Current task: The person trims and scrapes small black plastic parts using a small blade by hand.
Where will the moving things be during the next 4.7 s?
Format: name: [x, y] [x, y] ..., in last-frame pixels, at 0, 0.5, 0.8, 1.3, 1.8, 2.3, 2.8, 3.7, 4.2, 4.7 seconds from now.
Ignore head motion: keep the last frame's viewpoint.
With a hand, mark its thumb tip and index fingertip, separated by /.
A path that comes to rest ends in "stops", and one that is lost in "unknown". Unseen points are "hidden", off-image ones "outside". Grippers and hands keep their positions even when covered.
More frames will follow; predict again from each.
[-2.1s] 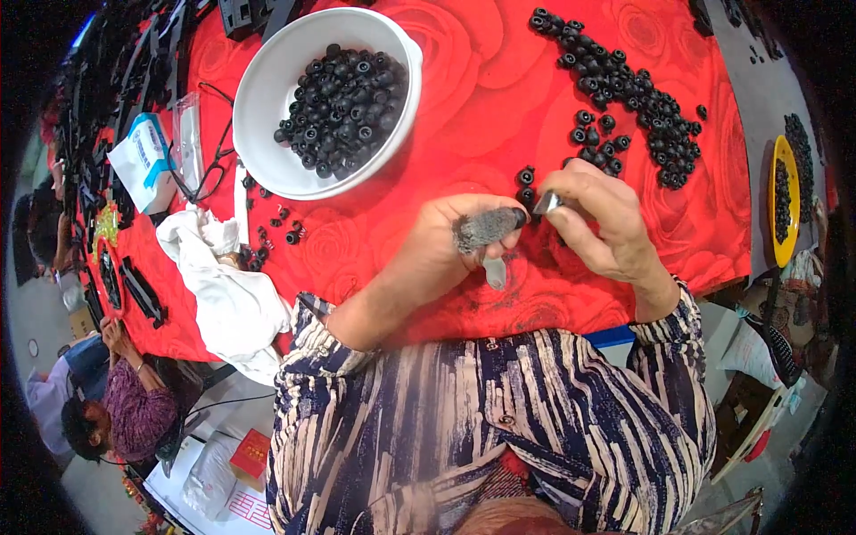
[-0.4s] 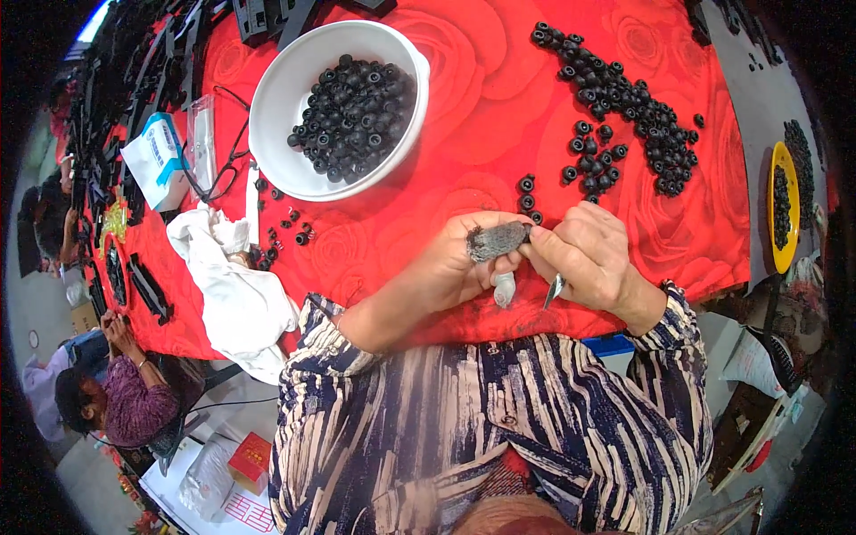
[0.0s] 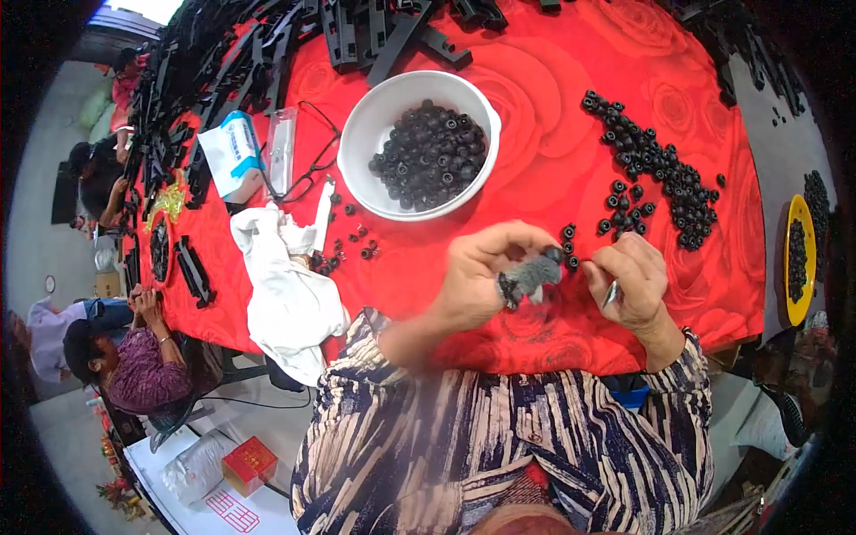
small metal blade: [611, 293] [583, 258] [566, 266] [609, 283] [612, 291] [600, 307] [601, 327] [575, 259] [572, 262] [570, 267]
small black plastic part: [572, 263] [572, 263] [573, 267] [574, 273] [569, 282] [566, 280] [568, 280] [563, 273] stops
left hand: [541, 269]/[549, 246] [407, 165]/[400, 133] [444, 189]/[445, 161] [546, 268]/[566, 259] [552, 277]/[576, 274] [548, 281]/[568, 277] [553, 285]/[570, 275] [543, 280]/[562, 264] [541, 277]/[559, 264] [545, 279]/[561, 271]
right hand: [585, 261]/[598, 258] [582, 246]/[586, 234] [576, 272]/[581, 254] [569, 283]/[573, 261] [567, 295]/[567, 263] [564, 296]/[567, 264] [566, 305]/[575, 280] [579, 270]/[574, 254] [578, 272]/[573, 254] [575, 275]/[572, 264]

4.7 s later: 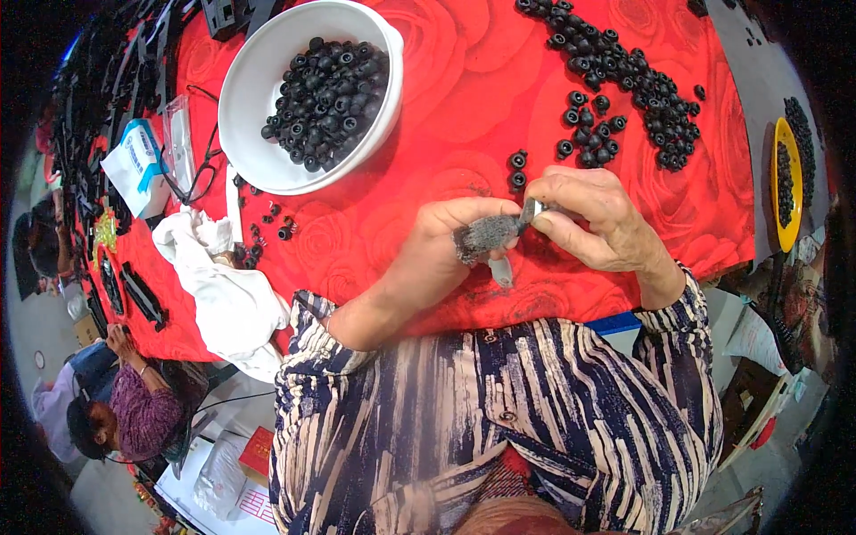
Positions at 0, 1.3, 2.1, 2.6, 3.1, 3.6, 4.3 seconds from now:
small metal blade: [531, 210] [533, 197] [545, 242] [564, 279] [584, 261] [515, 206] [590, 202]
small black plastic part: [518, 223] [518, 213] [526, 224] [526, 223] [531, 234] [289, 113] hidden
small black plastic part: [518, 179] [518, 179] [518, 179] [518, 179] [518, 179] [524, 188] [535, 201]
left hand: [501, 227]/[520, 214] [494, 218]/[517, 199] [500, 220]/[529, 222] [499, 220]/[526, 218] [509, 238]/[529, 225] [303, 134]/[275, 109] [500, 217]/[504, 198]
right hand: [538, 219]/[533, 206] [542, 211]/[533, 189] [531, 241]/[526, 205] [539, 251]/[535, 218] [536, 243]/[547, 215] [526, 195]/[512, 175] [544, 204]/[539, 187]

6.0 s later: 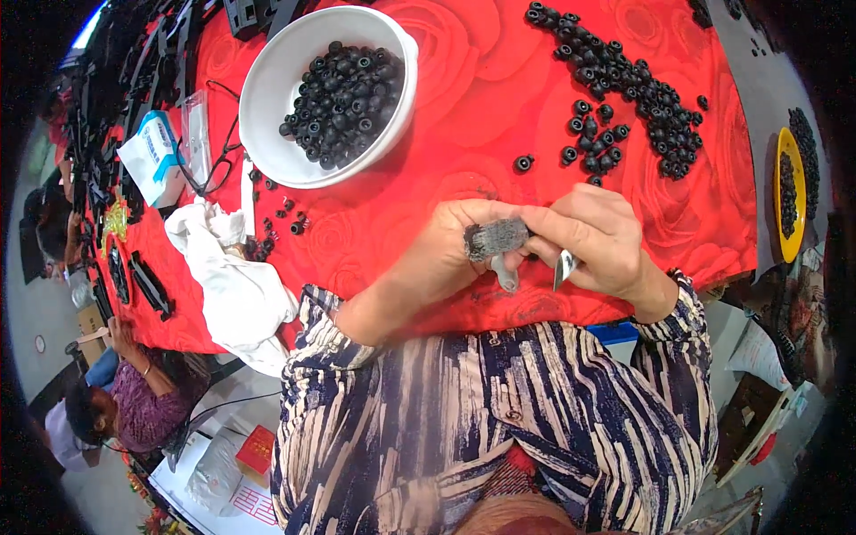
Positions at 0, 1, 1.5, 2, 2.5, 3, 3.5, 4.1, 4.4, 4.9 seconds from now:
small metal blade: [563, 267] [550, 201] [539, 201] [537, 203] [534, 209] [570, 204] [562, 268] [539, 193] stops
small black plastic part: [526, 233] [519, 215] [521, 214] [520, 214] [519, 219] [522, 211] [527, 219] [520, 207] stops
left hand: [509, 222]/[535, 229] [503, 222]/[525, 207] [506, 221]/[525, 208] [504, 221]/[523, 205] [503, 223]/[522, 210] [500, 208]/[528, 206] [509, 217]/[532, 214] [497, 215]/[520, 194] stops
right hand: [530, 247]/[528, 212] [555, 214]/[544, 190] [548, 213]/[539, 192] [546, 215]/[538, 195] [544, 219]/[536, 204] [548, 219]/[543, 186] [537, 232]/[537, 215] [546, 203]/[539, 182] [545, 205]/[540, 184] [543, 208]/[540, 190]

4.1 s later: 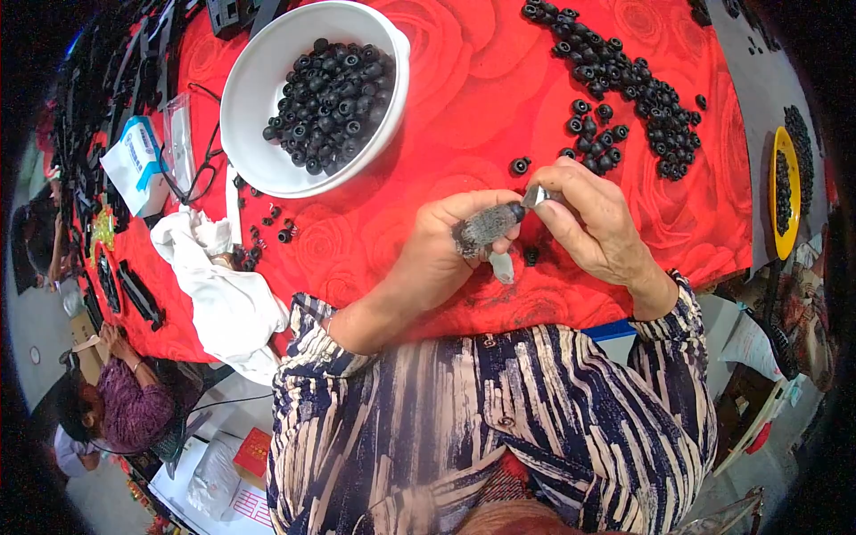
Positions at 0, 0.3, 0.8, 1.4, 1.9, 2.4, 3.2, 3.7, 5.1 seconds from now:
small metal blade: [536, 197] [534, 197] [535, 201] [534, 204] [533, 203] [550, 217] [570, 224] [571, 275] [551, 204]
small black plastic part: [516, 211] [516, 212] [517, 216] [516, 217] [516, 213] [522, 211] [524, 220] [532, 253] [517, 218]
left hand: [493, 220]/[516, 198] [491, 219]/[513, 197] [493, 221]/[515, 201] [497, 222]/[516, 204] [495, 219]/[515, 204] [499, 214]/[520, 206] [513, 235]/[520, 204] [515, 244]/[530, 248] [506, 231]/[524, 212]
right hand: [543, 207]/[536, 185] [542, 208]/[537, 187] [540, 212]/[537, 193] [543, 216]/[537, 199] [535, 219]/[534, 202] [537, 230]/[534, 189] [535, 228]/[543, 210] [533, 263]/[534, 242] [555, 226]/[544, 194]

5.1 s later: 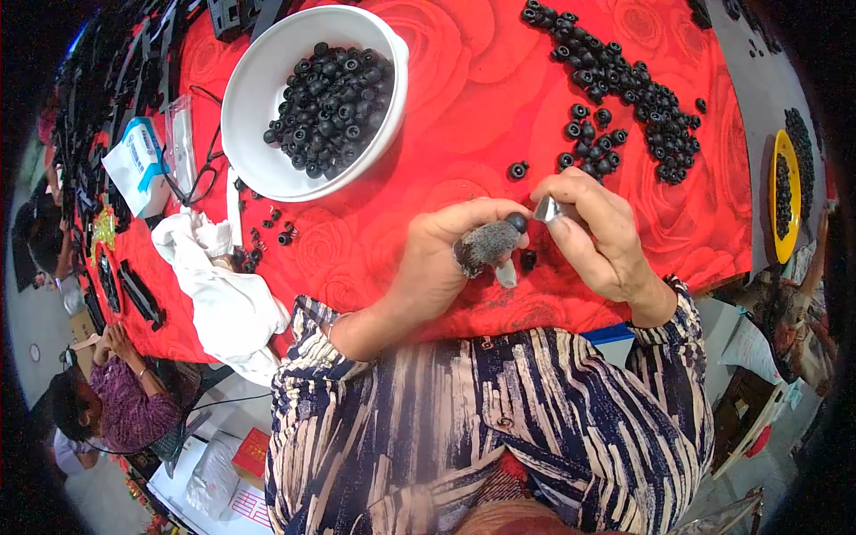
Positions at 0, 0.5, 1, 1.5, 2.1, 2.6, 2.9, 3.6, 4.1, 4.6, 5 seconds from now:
small metal blade: [548, 209] [538, 210] [535, 212] [557, 213] [567, 279] [567, 229] [540, 203] [533, 208] [534, 218] [569, 233] [554, 287]
left hand: [504, 235]/[522, 216] [504, 237]/[524, 215] [502, 237]/[522, 215] [499, 233]/[522, 214] [506, 231]/[530, 226] [500, 230]/[518, 207] [497, 231]/[520, 209] [495, 232]/[516, 211] [496, 237]/[519, 222] [489, 217]/[516, 212] [508, 244]/[522, 240]
right hand: [553, 230]/[542, 198] [549, 223]/[538, 200] [545, 224]/[536, 202] [544, 229]/[541, 198] [528, 248]/[537, 227] [537, 243]/[542, 216] [548, 219]/[540, 189] [541, 225]/[534, 195] [540, 227]/[532, 208] [551, 265]/[544, 233] [525, 258]/[535, 226]

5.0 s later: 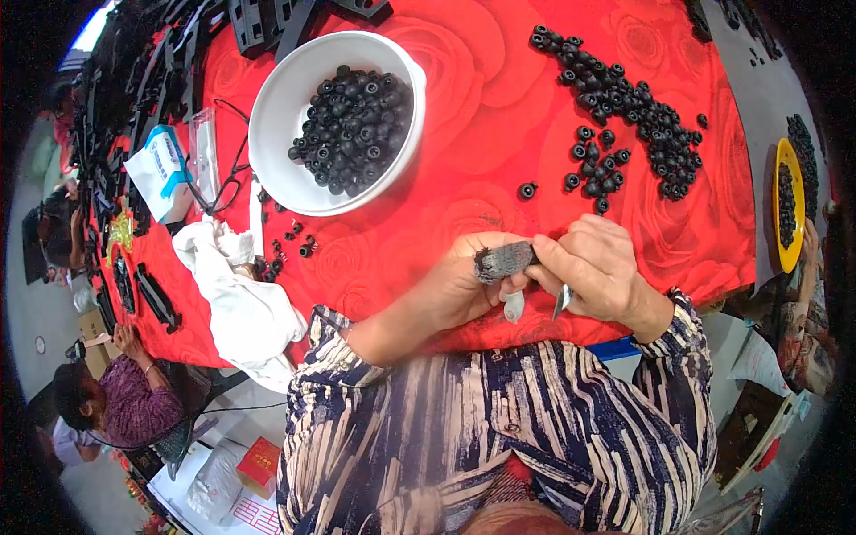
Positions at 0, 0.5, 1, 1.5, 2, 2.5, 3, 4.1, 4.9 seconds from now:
small metal blade: [562, 300] [559, 266] [542, 276] [559, 292] [572, 279] [576, 295] [578, 304] [543, 228] [542, 235]
small black plastic part: [532, 251] [420, 183] hidden hidden hidden hidden hidden hidden hidden
small black plastic part: [536, 268] [535, 263] [534, 258] [534, 256] [535, 254] [537, 260] [538, 257] [530, 241] [529, 247]
left hand: [519, 259]/[532, 256] [419, 205]/[419, 165] [342, 155]/[333, 117] [524, 267]/[536, 241] [517, 255]/[538, 247] [519, 259]/[539, 252] [522, 262]/[541, 252] [515, 254]/[533, 234] [510, 252]/[530, 240]
right hand: [535, 272]/[544, 242] [554, 266]/[560, 244] [539, 277]/[543, 249] [538, 278]/[542, 242] [540, 267]/[540, 247] [540, 271]/[542, 245] [543, 268]/[551, 248] [553, 241]/[547, 221] [548, 245]/[542, 226]

